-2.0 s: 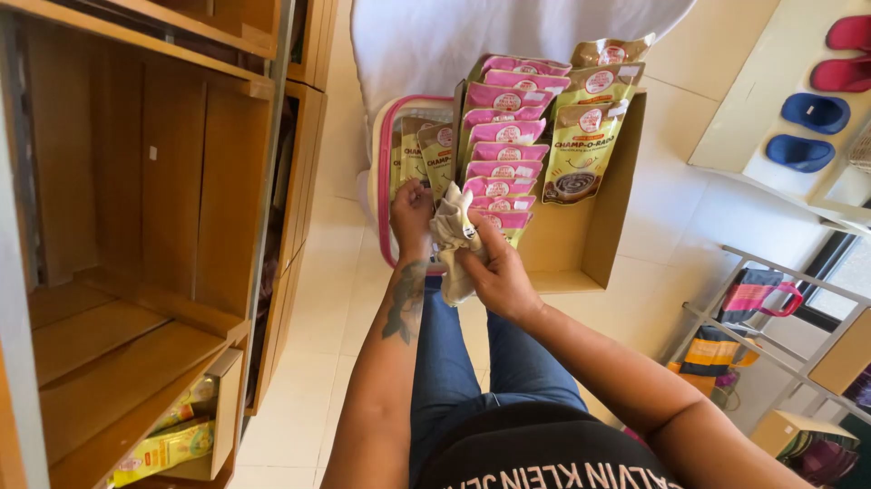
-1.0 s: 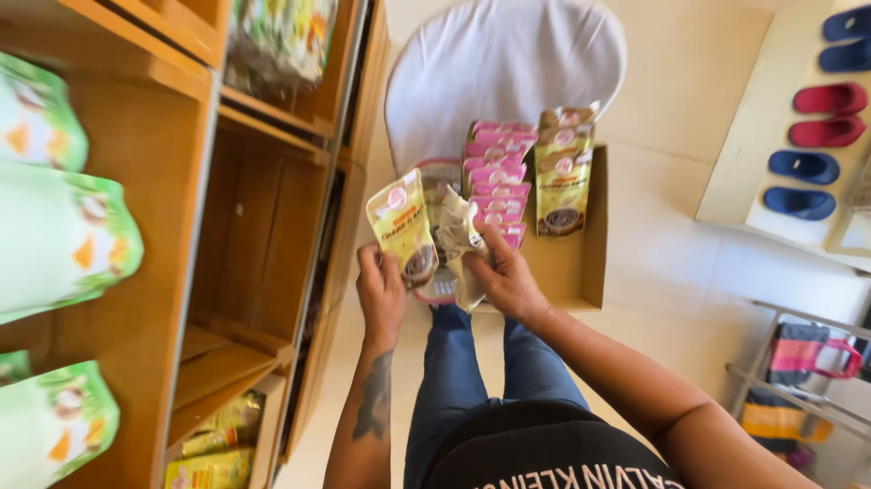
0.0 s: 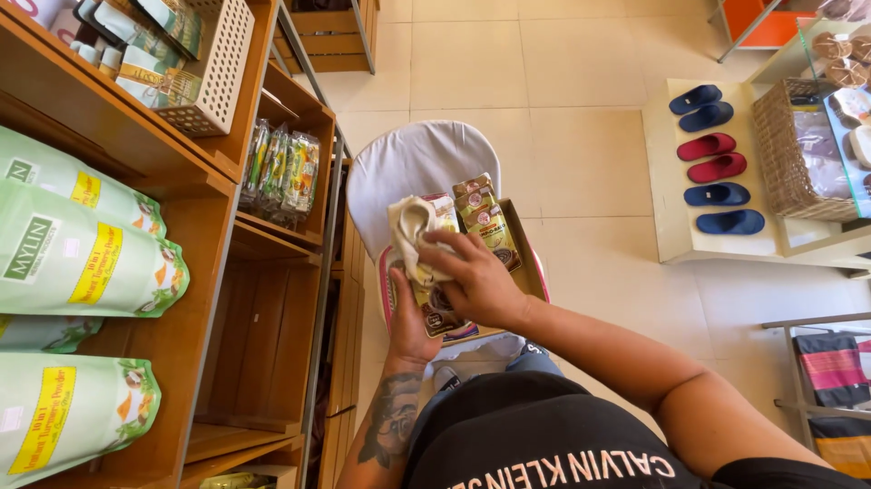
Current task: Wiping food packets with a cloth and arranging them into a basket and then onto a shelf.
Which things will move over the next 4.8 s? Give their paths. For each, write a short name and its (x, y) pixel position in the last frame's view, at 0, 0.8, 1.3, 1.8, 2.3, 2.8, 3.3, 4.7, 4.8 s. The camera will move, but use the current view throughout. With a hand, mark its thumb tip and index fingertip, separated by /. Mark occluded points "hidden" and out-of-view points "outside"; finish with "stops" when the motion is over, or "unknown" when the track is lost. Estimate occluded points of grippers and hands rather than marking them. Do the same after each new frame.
off-white wiping cloth: (414, 234) (465, 233) (397, 227) (387, 268) (393, 269) (410, 242) (403, 251) (509, 299) (518, 297)
yellow and brown Champ-O-Rado packet: (433, 272) (430, 255) (405, 275) (397, 267) (399, 273) (409, 271) (417, 275) (441, 258) (450, 259)
left hand: (383, 262)/(432, 250) (420, 253)/(384, 227) (397, 264)/(410, 232) (381, 265)/(399, 244) (367, 258)/(393, 236) (356, 267)/(401, 233) (347, 262)/(394, 238) (432, 249)/(418, 237) (443, 256)/(429, 249)
right hand: (449, 275)/(412, 256) (433, 253)/(440, 237) (427, 268)/(393, 253) (435, 309)/(395, 308) (448, 304)/(405, 301) (453, 280)/(407, 275) (449, 291)/(404, 286) (503, 281)/(471, 272) (501, 281)/(476, 271)

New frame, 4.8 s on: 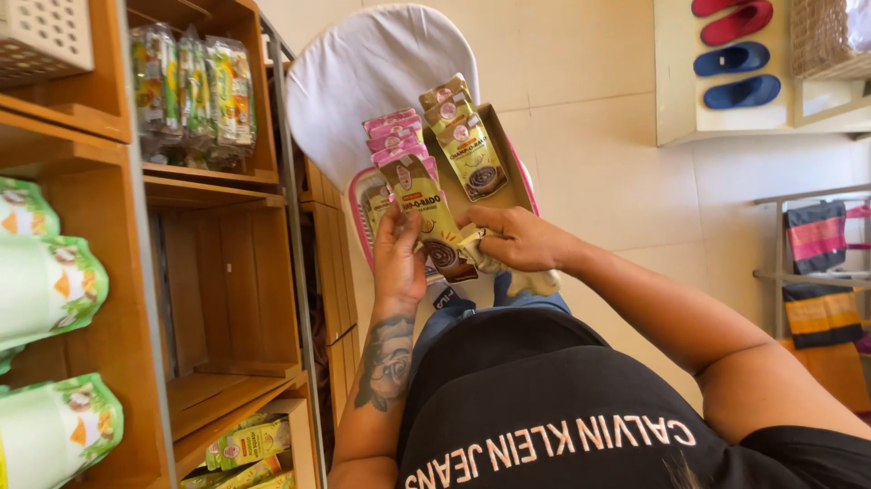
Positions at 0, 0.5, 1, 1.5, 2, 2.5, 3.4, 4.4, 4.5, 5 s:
off-white wiping cloth: (512, 266) (537, 225) (520, 199) (510, 195) (507, 195) (499, 182) (493, 179) (501, 209) (502, 206) (491, 212)
yellow and brown Champ-O-Rado packet: (427, 217) (466, 207) (464, 179) stops
left hand: (419, 211)/(402, 198) (444, 202)/(438, 198) (456, 169)/(444, 167) (460, 166)/(441, 165) (463, 159)/(437, 157) (460, 156)/(430, 146) (456, 151)/(430, 140) (458, 153)/(426, 148) (458, 152)/(427, 147) (455, 141)/(435, 129)
right hand: (491, 249)/(460, 236) (497, 199)/(493, 194) (490, 172)/(491, 164) (487, 170)/(488, 157) (487, 169)/(489, 142) (480, 160)/(484, 132) (483, 156)/(491, 130) (492, 186)/(495, 159) (492, 184)/(495, 155) (483, 187)/(495, 158)

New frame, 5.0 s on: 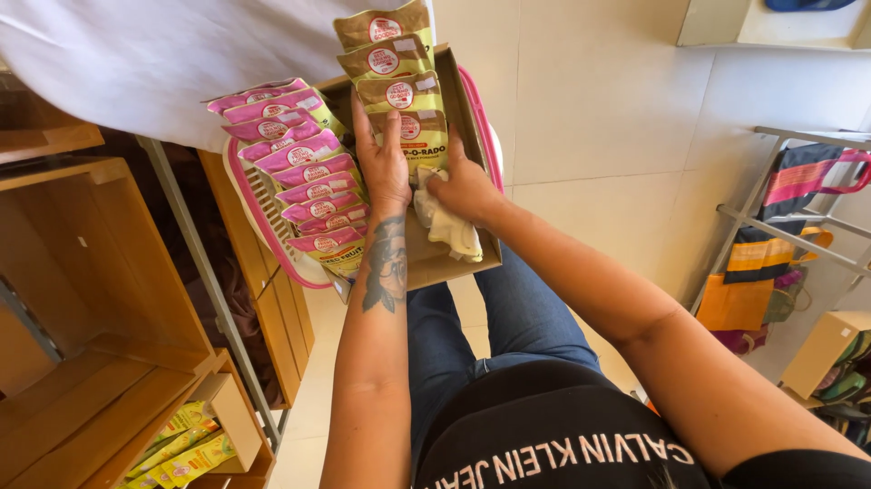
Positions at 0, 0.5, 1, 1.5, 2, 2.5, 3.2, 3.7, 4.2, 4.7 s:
off-white wiping cloth: (446, 221) (460, 215) (471, 252) (468, 265) (379, 365) (255, 353) (246, 297) (255, 334) outside outside
yellow and brown Champ-O-Rado packet: (415, 149) (412, 155) (423, 160) (386, 178) stops
yellow and brown Champ-O-Rado packet: hidden hidden hidden hidden (274, 206) (274, 206) (292, 166) (234, 244) (185, 372) outside
left hand: (394, 115)/(360, 83) (369, 117)/(343, 100) (399, 157)/(379, 147) (400, 190)/(368, 177) (347, 319)/(342, 286) (221, 307)/(220, 291) (314, 201)/(288, 196) (255, 278)/(236, 266) (205, 423)/(172, 374) outside
right hand: (438, 185)/(459, 126) (449, 176)/(456, 120) (455, 216)/(461, 171) (457, 226)/(458, 178) (351, 330)/(340, 315) (248, 347)/(233, 311) (246, 293)/(235, 267) (270, 323)/(250, 283) outside/(172, 488) outside

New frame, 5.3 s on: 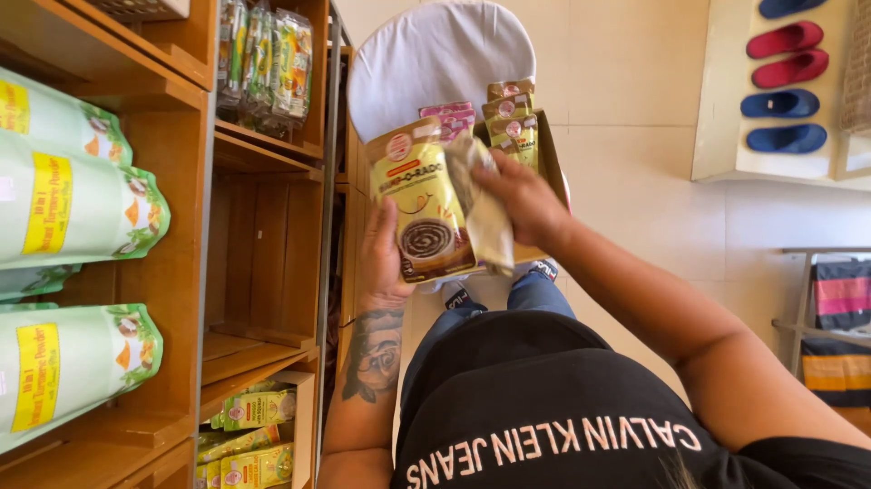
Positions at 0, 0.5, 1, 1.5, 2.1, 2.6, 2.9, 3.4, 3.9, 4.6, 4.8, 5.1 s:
off-white wiping cloth: (482, 204) (352, 175) (322, 130) (363, 154) (387, 129) (445, 204) (486, 214) (575, 222) (565, 201) (556, 201) (555, 209) (557, 215)
yellow and brown Champ-O-Rado packet: (419, 201) (341, 172) (301, 184) (326, 148) (355, 162) (423, 164) (432, 159) (516, 195) (507, 177) (521, 173) (522, 175) (531, 189)
left hand: (389, 204)/(392, 183) (382, 158)/(396, 130) (358, 165)/(320, 135) (329, 152)/(316, 105) (341, 164)/(368, 110) (387, 132)/(410, 104) (427, 145)/(392, 131) (512, 183)/(491, 180) (512, 142)/(491, 156) (523, 150)/(501, 138) (525, 151)/(502, 137) (524, 157)/(499, 142)
right hand: (465, 180)/(459, 169) (389, 222)/(362, 188) (374, 237)/(336, 203) (397, 214)/(368, 174) (407, 203)/(387, 159) (441, 183)/(428, 141) (480, 190)/(468, 167) (544, 192)/(546, 189) (537, 173)/(536, 166) (544, 169)/(552, 150) (544, 175)/(553, 158) (546, 181)/(552, 164)

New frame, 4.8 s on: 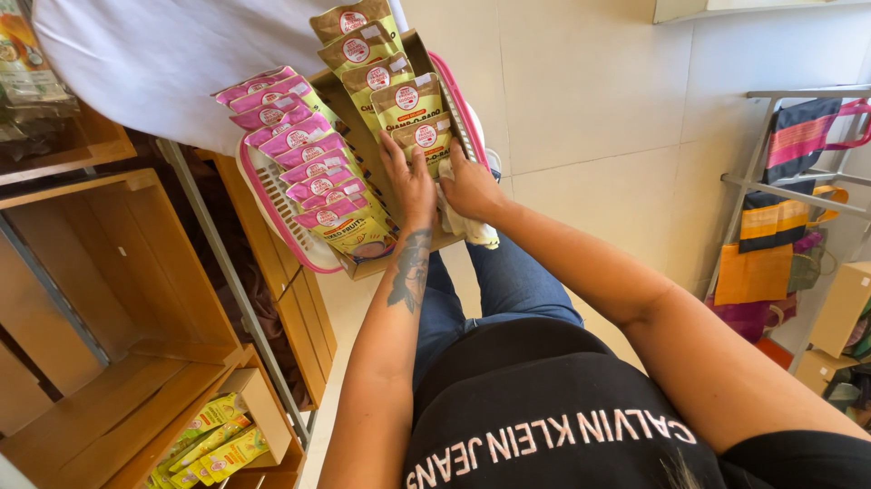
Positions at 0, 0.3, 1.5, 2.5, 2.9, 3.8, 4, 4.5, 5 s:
off-white wiping cloth: (465, 219) (468, 226) (298, 254) (288, 250) (277, 268) (271, 453) (207, 357) (238, 412) (344, 328)
yellow and brown Champ-O-Rado packet: hidden hidden (290, 210) (285, 191) (251, 218) (257, 332) (286, 367) (231, 363) (261, 349)
left hand: (416, 147)/(381, 129) (417, 153)/(381, 135) (303, 254)/(297, 248) (305, 204)/(303, 209) (280, 231)/(256, 227) (214, 339)/(267, 316) (204, 354)/(273, 305) (199, 352)/(245, 310) (239, 324)/(244, 282)
right hand: (446, 178)/(456, 142) (448, 186)/(457, 152) (313, 265)/(307, 251) (300, 260)/(296, 249) (285, 271)/(284, 264) (303, 447)/(235, 461) (306, 366)/(203, 383) (303, 389)/(202, 401) (315, 313)/(317, 285)

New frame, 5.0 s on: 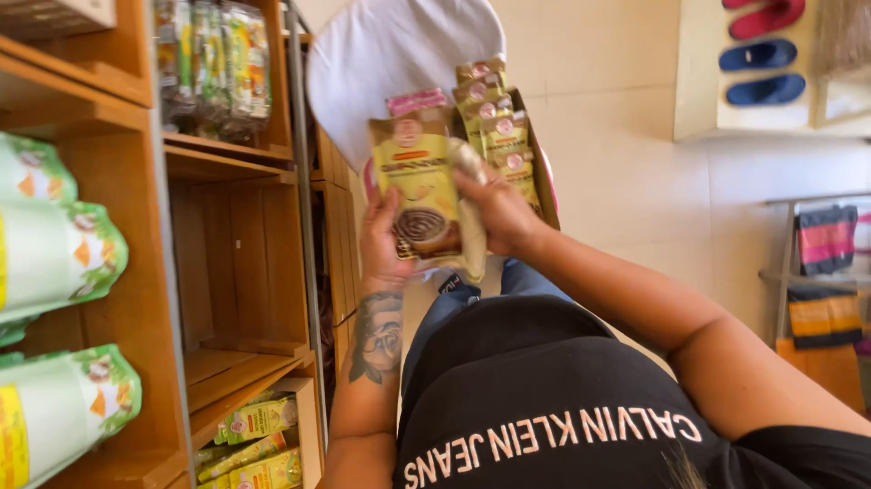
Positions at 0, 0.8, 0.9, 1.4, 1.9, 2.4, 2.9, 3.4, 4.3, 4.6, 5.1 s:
off-white wiping cloth: (470, 204) (566, 220) (566, 213) (573, 155) (530, 143) (527, 132) (535, 129) (545, 168) (444, 227) (414, 240) (391, 216)
yellow and brown Champ-O-Rado packet: (516, 177) (516, 177) (516, 177) (516, 177) (497, 153) (498, 148) (504, 149) (513, 147) stops
yellow and brown Champ-O-Rado packet: (418, 190) (516, 189) (516, 190) (505, 194) (505, 185) (506, 188) (512, 192) (515, 194) (530, 191) stops
left hand: (391, 192)/(392, 176) (511, 184)/(499, 174) (513, 185)/(496, 173) (527, 189)/(489, 172) (525, 170)/(488, 160) (521, 164)/(470, 139) (528, 174)/(478, 149) (533, 171)/(481, 143) (417, 216)/(411, 206) (398, 235)/(395, 234) (403, 233)/(405, 246)
right hand: (457, 178)/(456, 168) (539, 188)/(544, 183) (540, 185)/(544, 180) (532, 153)/(529, 128) (521, 140)/(518, 121) (529, 134)/(521, 118) (535, 134)/(525, 99) (549, 175)/(544, 162) (447, 227)/(440, 208) (413, 239)/(409, 225) (394, 218)/(391, 204)

